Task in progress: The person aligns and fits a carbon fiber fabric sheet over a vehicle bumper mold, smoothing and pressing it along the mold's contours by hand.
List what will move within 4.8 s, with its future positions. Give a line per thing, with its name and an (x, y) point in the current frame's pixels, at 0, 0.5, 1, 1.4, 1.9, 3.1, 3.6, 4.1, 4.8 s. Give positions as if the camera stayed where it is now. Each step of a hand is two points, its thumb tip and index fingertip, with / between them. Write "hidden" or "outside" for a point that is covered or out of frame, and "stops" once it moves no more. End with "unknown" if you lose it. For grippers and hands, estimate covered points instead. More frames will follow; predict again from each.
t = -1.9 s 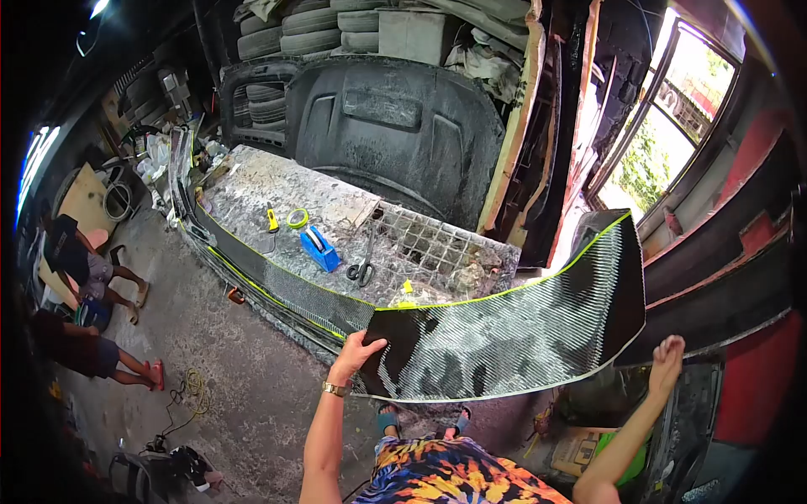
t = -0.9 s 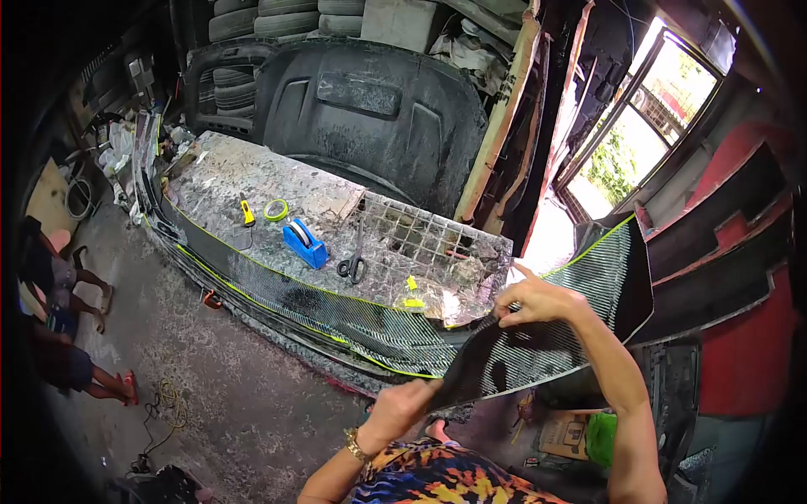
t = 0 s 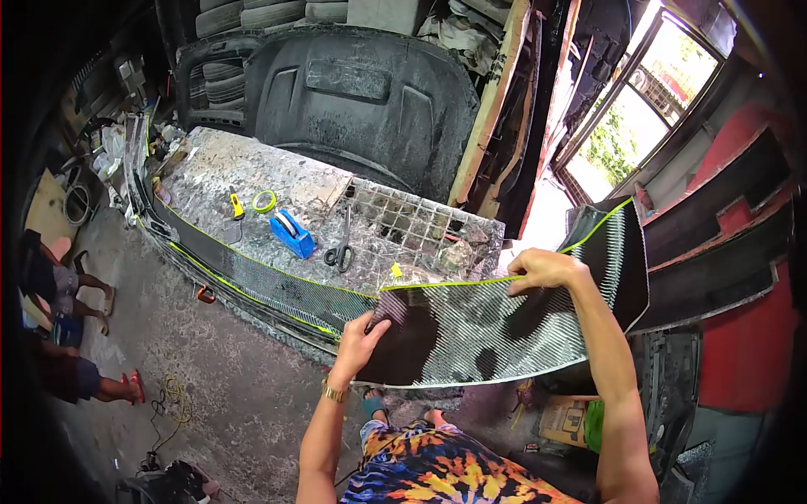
carbon fiber fabric sheet with yellow taped edge: (520, 328) (517, 324) (516, 327) (479, 338) (438, 367) (614, 281) (643, 177) (541, 290) (533, 291)
left hand: (388, 321)/(382, 325) (407, 315)/(396, 306) (450, 389)/(463, 351) (436, 381)/(451, 347) (429, 377)/(435, 343) (454, 386)/(460, 346) (446, 334)/(457, 306) (431, 368)/(442, 345) (405, 371)/(411, 348)
right hand: (511, 295)/(519, 285) (535, 292)/(547, 282) (534, 292)/(538, 282) (641, 362)/(624, 359) (452, 401)/(439, 404) (717, 241)/(717, 263) (718, 130)/(711, 127) (644, 268)/(641, 263) (416, 268)/(422, 241)

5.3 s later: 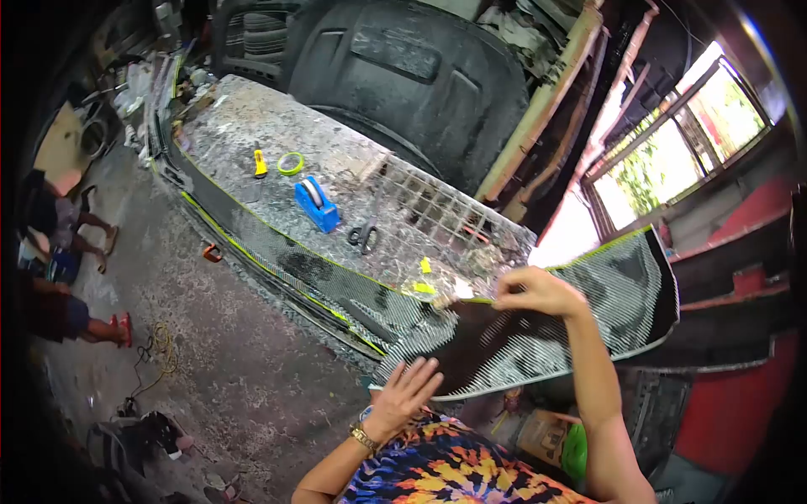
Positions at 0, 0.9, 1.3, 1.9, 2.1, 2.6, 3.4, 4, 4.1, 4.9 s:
carbon fiber fabric sheet with yellow taped edge: (542, 338) (571, 325) (560, 318) (550, 332) (567, 338) (554, 357) (531, 342) (542, 353) (542, 352) (568, 326)
left hand: (424, 391)/(440, 373) (409, 358)/(429, 339) (425, 381)/(449, 361) (427, 380)/(449, 360) (421, 384)/(436, 369) (427, 380)/(452, 358) (427, 382)/(451, 364) (409, 377)/(430, 361) (407, 375)/(427, 362) (429, 376)/(456, 360)
right hand: (497, 308)/(500, 303) (535, 380)/(540, 368) (525, 386)/(535, 378) (491, 307)/(496, 296) (505, 381)/(510, 369) (509, 331)/(518, 324) (516, 361)/(520, 354) (514, 324)/(527, 322) (515, 325)/(529, 321) (510, 331)/(515, 296)

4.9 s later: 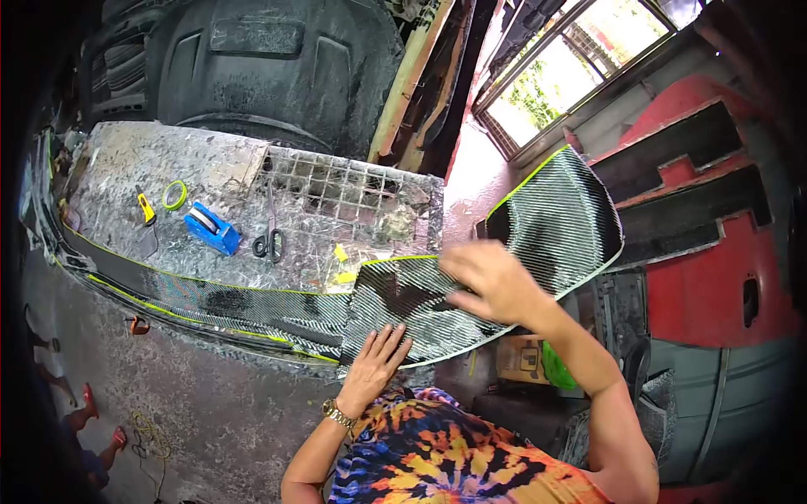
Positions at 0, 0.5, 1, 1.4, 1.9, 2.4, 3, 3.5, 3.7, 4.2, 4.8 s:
carbon fiber fabric sheet with yellow taped edge: (511, 271) (494, 272) (494, 270) (490, 270) (490, 266) (496, 266) (497, 264) (503, 259) (503, 257) (503, 257) (498, 266)
left hand: (390, 363)/(409, 338) (383, 365)/(400, 342) (364, 361)/(371, 346) (361, 364)/(367, 347) (350, 368)/(355, 353) (429, 372)/(418, 337) (410, 364)/(419, 335) (426, 363)/(436, 338) (436, 360)/(448, 332) stops
right hand: (454, 299)/(446, 263) (469, 351)/(448, 340) (468, 345)/(451, 332) (454, 352)/(433, 341) (449, 348)/(429, 336) (448, 350)/(430, 337) (502, 331)/(486, 319) (504, 327)/(489, 316) (502, 327)/(491, 317) (471, 324)/(468, 301) (417, 259)/(421, 232)

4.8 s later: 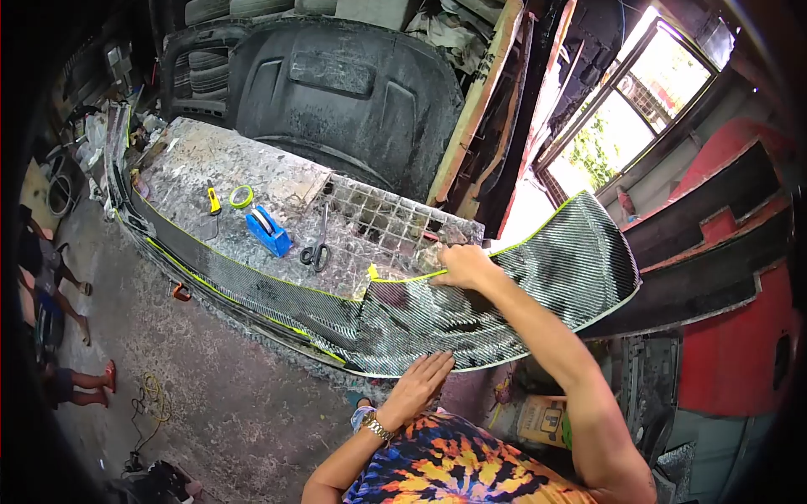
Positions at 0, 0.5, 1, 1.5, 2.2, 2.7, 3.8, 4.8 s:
carbon fiber fabric sheet with yellow taped edge: (511, 302) (521, 311) (522, 314) (517, 306) (498, 318) (500, 318) (494, 316) (506, 327)
left hand: (437, 384)/(452, 359) (440, 377)/(438, 348) (431, 370)/(412, 340) (431, 367)/(410, 338) (429, 360)/(410, 335) (421, 362)/(409, 335) (409, 365)/(398, 343) (403, 360)/(397, 335)
right hand: (436, 286)/(445, 263) (463, 323)/(470, 317) (464, 335)/(473, 330) (452, 318)/(462, 309) (450, 320)/(461, 312) (465, 336)/(478, 332) (480, 348)/(473, 336) (410, 363)/(413, 337)

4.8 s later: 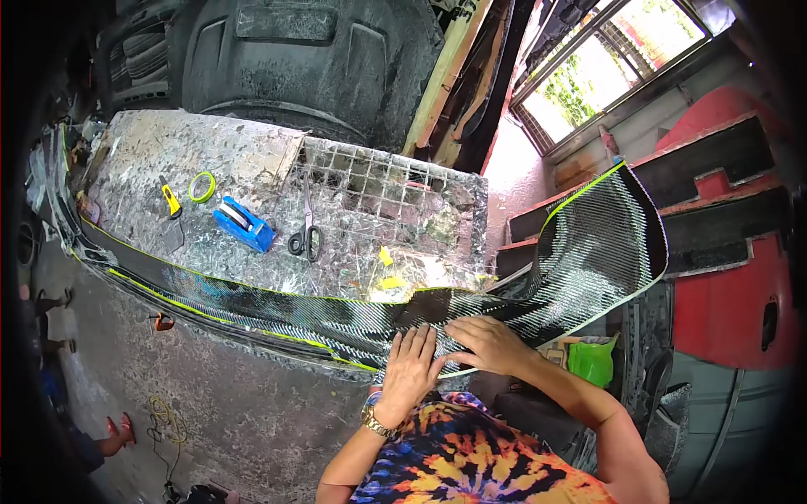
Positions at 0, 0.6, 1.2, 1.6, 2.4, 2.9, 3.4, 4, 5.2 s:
right hand: (452, 359)/(448, 329) (450, 355)/(447, 330) (450, 352)/(446, 330) (451, 350)/(447, 329) (471, 296)/(476, 270) (489, 306)/(496, 295) (493, 302)/(499, 292) (493, 299)/(500, 290) (602, 199)/(604, 181)

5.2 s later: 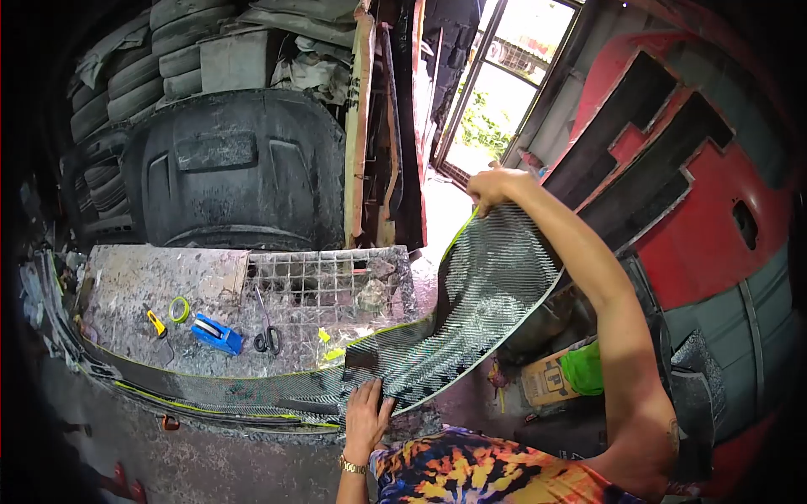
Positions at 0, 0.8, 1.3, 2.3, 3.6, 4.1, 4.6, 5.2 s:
carbon fiber fabric sheet with yellow taped edge: (467, 321) (458, 332) (453, 326) (442, 328) (453, 321) (461, 314) (462, 319) (454, 326)
left hand: (392, 399)/(377, 380) (394, 399)/(377, 378) (393, 402)/(378, 379) (376, 428)/(366, 408) (391, 401)/(368, 382) (387, 400)/(368, 383) (387, 400)/(368, 383) (387, 408)/(369, 388)
right hand: (481, 221)/(480, 204) (371, 342)/(347, 314) (377, 343)/(379, 328) (404, 397)/(394, 375) (416, 412)/(392, 384) (376, 346)/(379, 328) (382, 345)/(384, 329) (395, 401)/(380, 378)

